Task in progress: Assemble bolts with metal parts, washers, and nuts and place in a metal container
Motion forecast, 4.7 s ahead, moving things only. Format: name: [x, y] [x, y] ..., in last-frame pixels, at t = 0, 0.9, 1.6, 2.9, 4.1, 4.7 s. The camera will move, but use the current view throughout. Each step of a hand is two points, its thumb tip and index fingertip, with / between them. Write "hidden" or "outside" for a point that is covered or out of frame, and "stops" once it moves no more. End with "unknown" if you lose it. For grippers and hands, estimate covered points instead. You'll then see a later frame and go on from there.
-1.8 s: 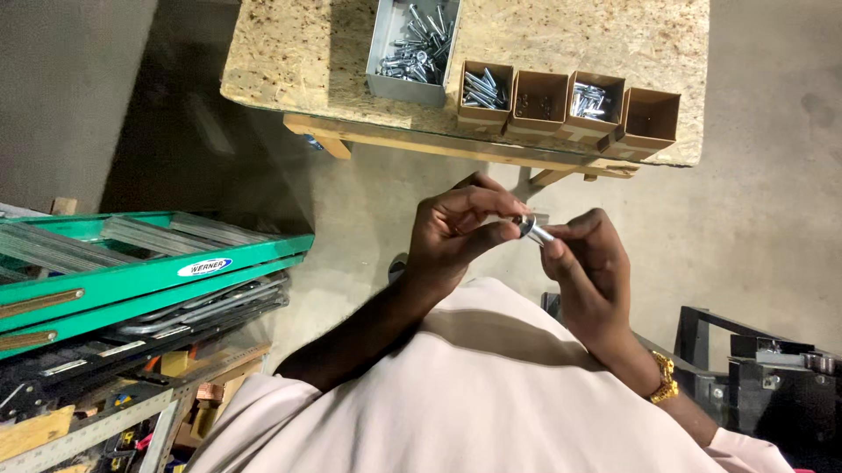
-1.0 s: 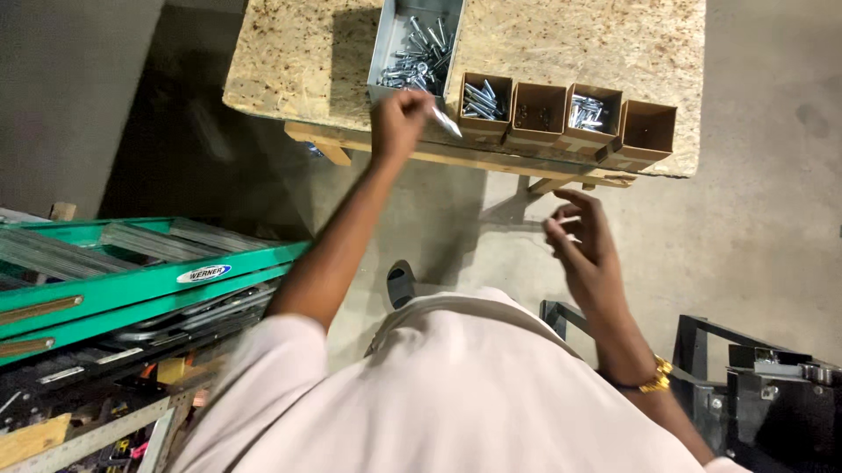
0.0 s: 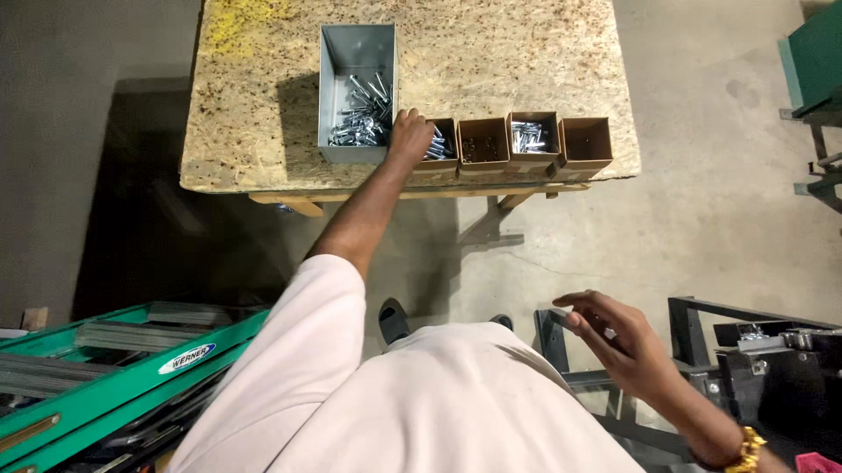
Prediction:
steel bolt: hidden [628, 272] [703, 299] [545, 306] [797, 361] [759, 325]
metal sleeve: hidden hidden hidden [535, 305] [793, 364] [759, 328]
left hand: [424, 133]/[426, 134] [552, 166]/[546, 160] [532, 128]/[533, 120] [543, 317]/[560, 307] [559, 150]/[557, 153] [672, 202]/[672, 200]
right hand: [568, 318]/[553, 310] [625, 287]/[608, 303] [693, 310]/[684, 340] [562, 306]/[535, 307] [807, 360]/[776, 375] [778, 328]/[747, 335]

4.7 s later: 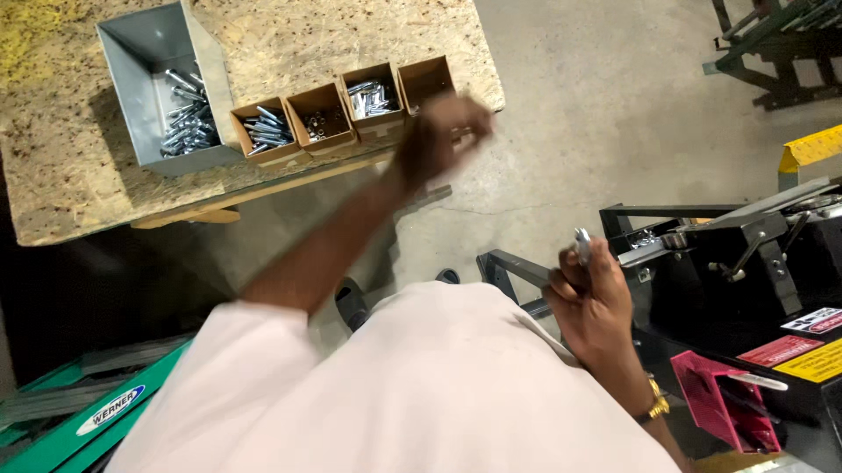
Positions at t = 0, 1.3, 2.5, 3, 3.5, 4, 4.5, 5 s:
steel bolt: [583, 246] [436, 290] [440, 260] [393, 251] [309, 273] [276, 275] [279, 287] [289, 276]
flat steel washer: hidden [438, 290] [441, 260] [393, 250] [308, 273] [271, 274] [276, 287] [279, 283]
steel hex nut: hidden hidden hidden hidden [218, 305] [185, 305] [188, 318] [186, 314]
left hand: [491, 135]/[489, 133] [334, 115]/[344, 115] [328, 123]/[337, 123] [283, 295]/[285, 275] [229, 319]/[210, 292] [197, 315]/[167, 294] [199, 329]/[169, 288] [197, 317]/[193, 305]
right hand: [600, 245]/[573, 260] [434, 293]/[427, 308] [444, 274]/[429, 284] [408, 248]/[401, 256] [310, 256]/[318, 277] [286, 261]/[288, 279] [286, 271]/[285, 291] [290, 259]/[293, 280]

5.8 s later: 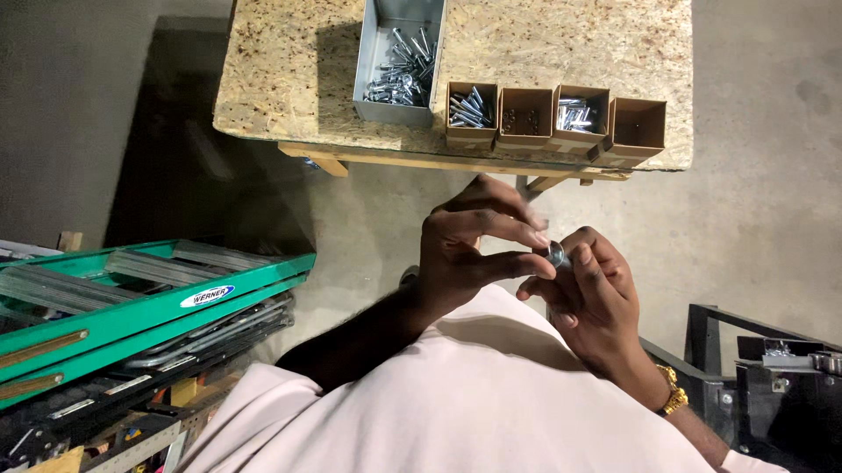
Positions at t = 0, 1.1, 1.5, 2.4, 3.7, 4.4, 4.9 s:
flat steel washer: [556, 256] [546, 248] [544, 244] hidden [532, 252] [544, 259] hidden
left hand: [548, 272]/[542, 243] [535, 282]/[543, 216] [544, 271]/[538, 209] [531, 255]/[535, 232] [530, 249]/[518, 265] [543, 272]/[541, 258] [530, 257]/[525, 259]
right hand: [583, 249]/[561, 266] [585, 244]/[559, 257] [585, 240]/[563, 254] [581, 235]/[562, 254] [568, 265]/[566, 268] [583, 258]/[573, 263] [583, 264]/[563, 264]

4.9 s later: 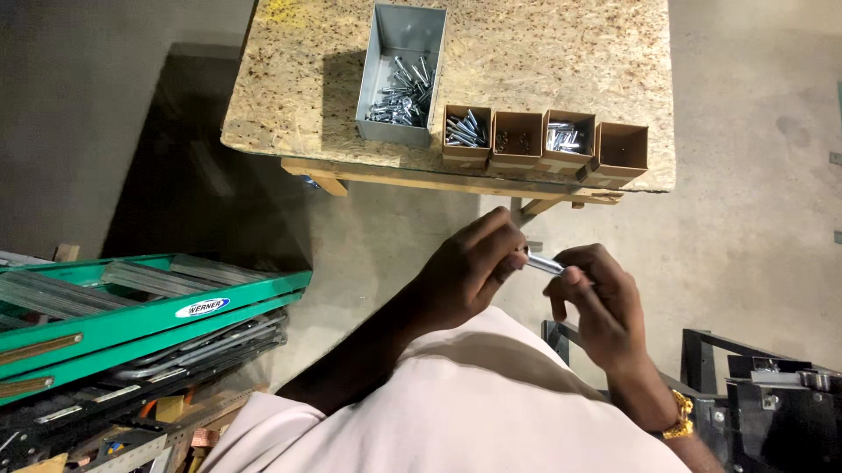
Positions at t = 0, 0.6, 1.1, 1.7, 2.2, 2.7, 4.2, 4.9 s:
steel bolt: [547, 265] [544, 262] [549, 257] [522, 246] [393, 115] hidden hidden hidden
metal sleeve: [543, 264] [536, 259] [541, 254] [517, 245] hidden hidden hidden hidden
steel bolt: hidden hidden hidden hidden hidden hidden [663, 281] [744, 322]
left hand: [523, 258]/[519, 261] [515, 245]/[508, 255] [518, 241]/[518, 245] [516, 252]/[520, 234] [396, 118]/[394, 114] [464, 123]/[458, 120] [599, 184]/[595, 176] [548, 132]/[550, 121]
right hand: [573, 269]/[555, 270] [559, 276]/[546, 262] [559, 263]/[539, 271] [531, 258]/[521, 244] [558, 243]/[562, 218] [605, 291]/[588, 261] [661, 280]/[626, 291] [751, 325]/[700, 327]

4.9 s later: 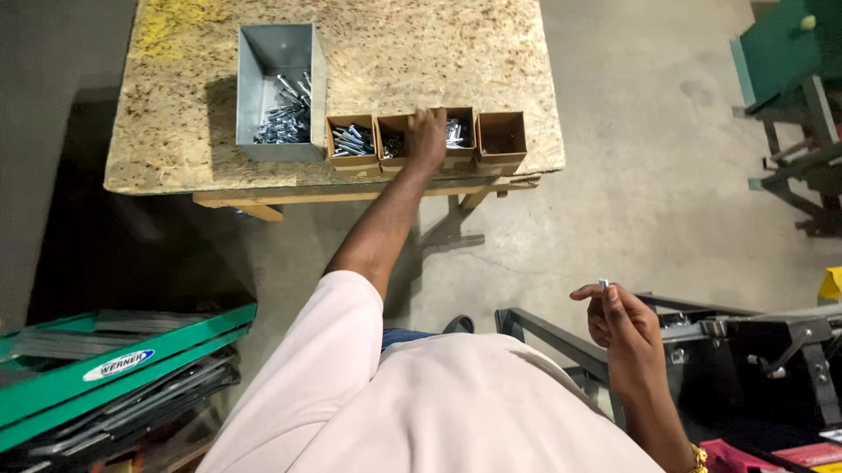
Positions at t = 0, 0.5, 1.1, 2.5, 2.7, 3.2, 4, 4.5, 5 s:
steel bolt: [605, 286] [554, 282] [435, 301] [560, 318] [587, 332] [617, 355] [611, 356] [587, 319] [508, 305]
metal sleeve: hidden [517, 246] [383, 298] [561, 321] [588, 336] [618, 360] [611, 360] [589, 324] hidden
flat steel washer: hidden hidden hidden hidden hidden hidden hidden [574, 219] [502, 295]
left hand: [443, 128]/[442, 117] [522, 255]/[514, 229] [398, 312]/[383, 283] [491, 167]/[484, 165] [506, 148]/[503, 144] [496, 139]/[497, 144] [490, 155]/[494, 153] [562, 231]/[568, 218] [483, 309]/[486, 300]
right hand: [608, 288]/[574, 297] [565, 276]/[530, 276] [449, 291]/[425, 298] [570, 304]/[554, 300] [595, 321]/[580, 316] [624, 345]/[610, 336] [618, 349]/[610, 348] [598, 316]/[581, 305] [518, 294]/[510, 292]

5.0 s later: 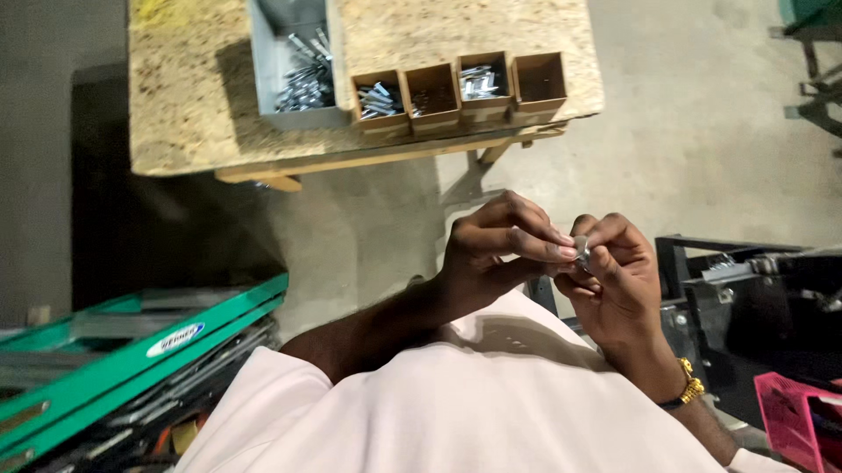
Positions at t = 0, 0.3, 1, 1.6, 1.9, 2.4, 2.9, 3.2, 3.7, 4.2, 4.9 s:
steel bolt: [583, 260] [563, 262] [571, 268] [605, 266] [607, 265] [548, 252] [491, 267] [482, 262] [487, 258] [469, 267] [473, 257]
flat steel washer: [581, 251] [557, 248] [569, 267] [603, 266] [605, 265] [546, 251] [481, 266] [478, 267] [473, 267] [469, 267] [473, 257]
steel hex nut: hidden hidden hidden hidden hidden [509, 235] [451, 282] [455, 277] [460, 272] [464, 268] [468, 260]
left hand: [566, 267]/[573, 257] [535, 261]/[551, 261] [425, 99]/[430, 99] [428, 101]/[430, 105] [423, 105]/[425, 107] [513, 246]/[513, 230] [452, 290]/[440, 277] [462, 299]/[452, 277] [458, 281]/[456, 275] [450, 306]/[409, 222] [451, 313]/[417, 242]
right hand: [596, 249]/[583, 247] [570, 244]/[541, 232] [575, 265]/[566, 263] [609, 267]/[603, 262] [607, 266]/[601, 261] [541, 261]/[537, 241] [473, 282]/[473, 260] [475, 273]/[473, 258] [482, 270]/[481, 259] [468, 273]/[465, 263] [475, 264]/[472, 256]

